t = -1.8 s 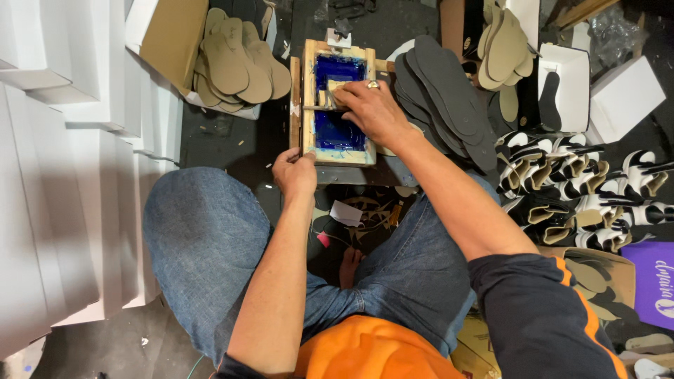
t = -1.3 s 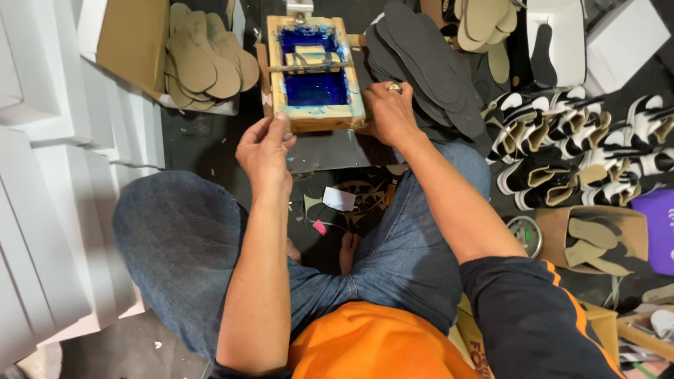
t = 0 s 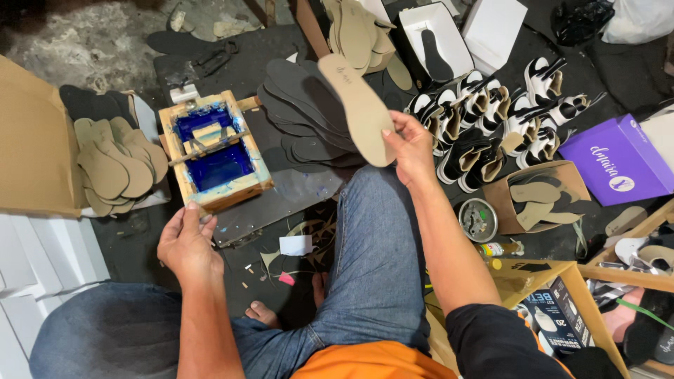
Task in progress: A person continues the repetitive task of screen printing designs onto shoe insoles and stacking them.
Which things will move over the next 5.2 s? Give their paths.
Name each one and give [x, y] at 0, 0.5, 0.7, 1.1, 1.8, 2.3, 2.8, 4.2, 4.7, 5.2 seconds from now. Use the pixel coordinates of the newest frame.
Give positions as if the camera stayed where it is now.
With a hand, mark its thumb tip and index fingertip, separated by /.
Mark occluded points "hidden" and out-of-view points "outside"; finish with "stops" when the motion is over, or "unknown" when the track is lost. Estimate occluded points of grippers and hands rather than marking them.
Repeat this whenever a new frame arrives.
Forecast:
wooden squeegee: [209, 140] [209, 140] [209, 140] [209, 140] [209, 140] [209, 140] [209, 140] [209, 140] [209, 140] [208, 155]
tan insole with black back: [359, 109] [453, 38] [429, 59] hidden hidden hidden hidden hidden hidden hidden
tan insole with black back: hidden hidden hidden [309, 97] [318, 56] [321, 134] [327, 128] [264, 166] [266, 168] [242, 176]
left hand: [193, 204]/[186, 211] [192, 209]/[183, 211] [194, 204]/[187, 211] [195, 208]/[187, 213] [195, 206]/[188, 212] [195, 209]/[187, 214] [195, 211]/[186, 217] [176, 200]/[173, 198] [177, 201]/[173, 198] [205, 222]/[202, 217]
right hand: [383, 131]/[390, 111] [479, 40]/[484, 56] [446, 78]/[453, 78] [328, 113]/[328, 100] [348, 93]/[349, 91] [333, 110]/[318, 87] [336, 110]/[352, 74] [301, 153]/[301, 146] [302, 152]/[307, 144] [233, 164]/[216, 143]

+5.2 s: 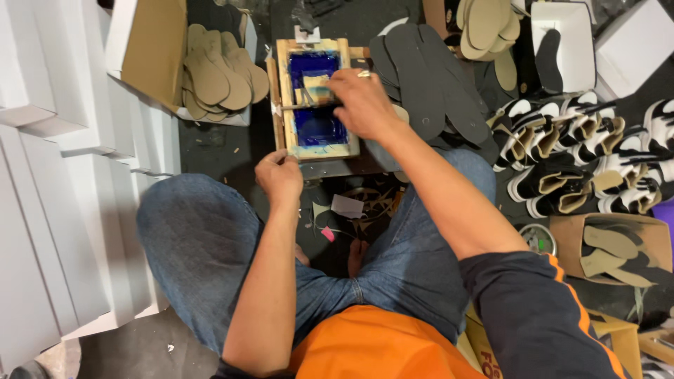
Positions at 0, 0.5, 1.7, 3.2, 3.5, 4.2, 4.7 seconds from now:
wooden squeegee: [319, 93] [303, 77] [317, 113] [327, 67] stops
tan insole with black back: [398, 114] [398, 114] hidden [404, 107] [420, 110] [627, 30] [563, 41]
left hand: [292, 156]/[288, 151] [298, 156]/[291, 155] [302, 158]/[290, 157] [286, 140]/[277, 140] stops
right hand: [338, 109]/[330, 83] [337, 74]/[324, 74] [321, 122]/[327, 125] [433, 118]/[436, 110] [452, 139]/[459, 123] [623, 69]/[612, 72] [427, 113]/[450, 90]

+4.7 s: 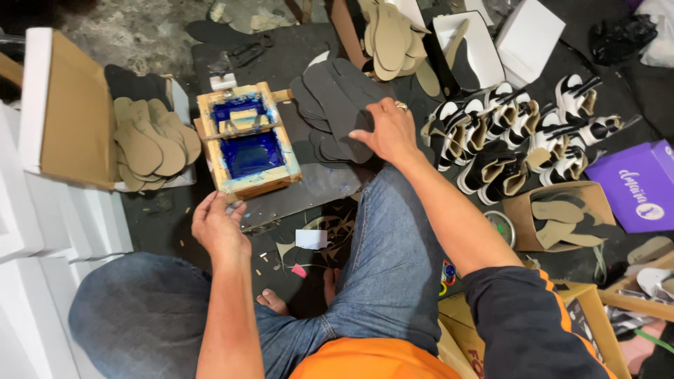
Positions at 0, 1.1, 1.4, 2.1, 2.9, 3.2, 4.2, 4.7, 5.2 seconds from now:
wooden squeegee: [243, 123] [243, 123] [243, 123] [243, 123] [243, 123] [243, 123] [241, 161] [239, 168] [256, 164]
tan insole with black back: [339, 111] [293, 186] [292, 157] [296, 156] [296, 159] [292, 160] [178, 220] stops
left hand: [222, 194]/[216, 195] [211, 179]/[206, 177] [211, 180]/[207, 178] [212, 180]/[208, 179] [213, 180]/[209, 179] [215, 184]/[210, 182] [241, 203]/[236, 206] stops
right hand: [354, 136]/[369, 111] [316, 201]/[319, 202] [297, 171]/[302, 174] [297, 166]/[303, 172] [312, 171]/[314, 162] [312, 171]/[315, 158] [269, 171]/[265, 159] [240, 167]/[237, 173] [259, 164]/[265, 169]

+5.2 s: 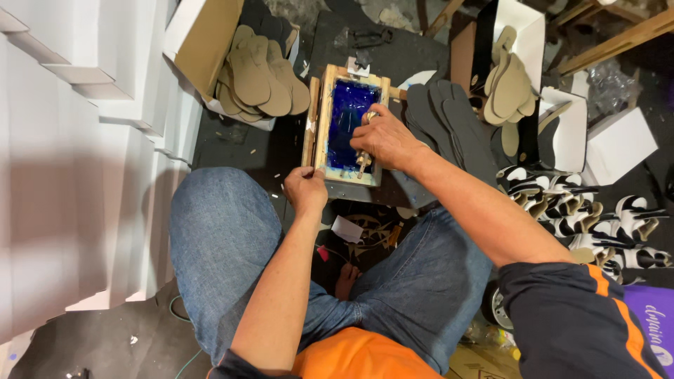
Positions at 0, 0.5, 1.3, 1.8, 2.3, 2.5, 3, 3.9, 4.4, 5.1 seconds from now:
wooden screen printing frame: [352, 125] [350, 130] [364, 119] stops
wooden squeegee: [366, 143] [355, 114] [378, 109] stops
tan insole with black back: [388, 167] [388, 167] [405, 161] [438, 154] [491, 126] [578, 124] [555, 130] stops
tan insole with black back: hidden hidden hidden hidden hidden [490, 143] [478, 138] [509, 145] [464, 160] [464, 159]
left hand: [321, 169]/[314, 168] [320, 171]/[313, 171] [317, 151]/[314, 151] [311, 150]/[309, 157] [308, 151]/[304, 158] [312, 152]/[309, 160] stops
right hand: [363, 143]/[369, 151] [369, 113]/[363, 104] [410, 163]/[409, 141] [470, 177]/[478, 162] [527, 179]/[530, 169] [591, 174]/[595, 171] [490, 175]/[497, 166] [505, 170]/[507, 155] [478, 142]/[499, 129] [475, 143]/[501, 123]

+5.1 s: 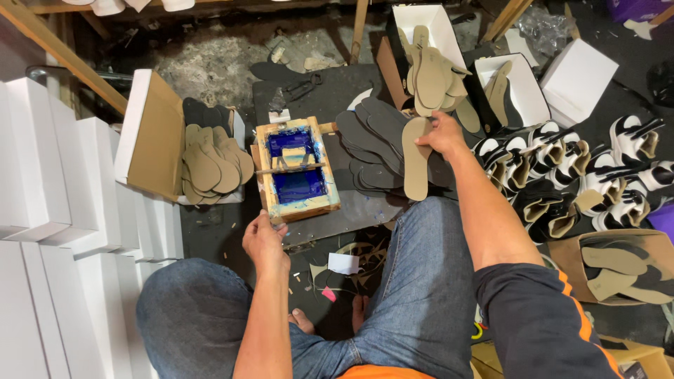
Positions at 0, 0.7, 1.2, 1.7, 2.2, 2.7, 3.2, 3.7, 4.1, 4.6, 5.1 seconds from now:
wooden squeegee: [293, 160] [293, 160] [293, 160] [293, 160] [293, 160] [293, 160] [290, 167] [297, 172] [286, 184] [281, 187] [290, 164]
tan insole with black back: [416, 158] [357, 169] [347, 176] [347, 176] [348, 178] [351, 179] [360, 185] stops
left hand: [263, 212]/[268, 217] [268, 200]/[261, 197] [268, 200]/[260, 197] [269, 201]/[261, 199] [269, 201]/[262, 197] [270, 203]/[262, 200] [278, 219]/[283, 229] [280, 221]/[279, 222] stops
right hand: [415, 142]/[432, 114] [375, 174]/[388, 167] [367, 184]/[375, 176] [367, 180]/[375, 174] [368, 183]/[376, 177] [370, 183]/[385, 176] [305, 186]/[293, 161] [306, 173]/[302, 181] [290, 182]/[300, 194] [287, 175]/[285, 190] [296, 157]/[294, 156]

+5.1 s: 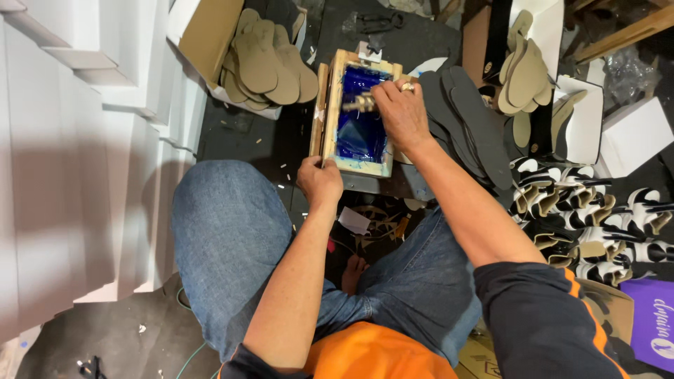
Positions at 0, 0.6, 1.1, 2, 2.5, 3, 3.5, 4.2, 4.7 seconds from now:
wooden screen printing frame: [362, 114] [369, 109] [374, 106] [370, 109] [374, 107] [372, 109] [386, 99] stops
tan insole with black back: [402, 156] [410, 147] [432, 139] [572, 118] [607, 116] [607, 116] [607, 116] [607, 116] hidden
tan insole with black back: hidden hidden hidden [483, 128] [483, 128] [480, 123] [456, 127] [408, 142] [408, 140]
left hand: [329, 159]/[322, 158] [330, 146]/[324, 144] [326, 139]/[322, 137] [322, 141]/[317, 143] [326, 141]/[321, 144] [325, 143]/[319, 144] [344, 132]/[329, 126] [346, 130]/[334, 123] [346, 129]/[335, 123]
right hand: [377, 97]/[376, 95] [414, 142]/[418, 120] [458, 152]/[460, 140] [561, 169]/[566, 162] [594, 155]/[596, 153] [496, 163]/[500, 151] [473, 146]/[477, 131] [422, 142]/[423, 124] [422, 140]/[430, 119]

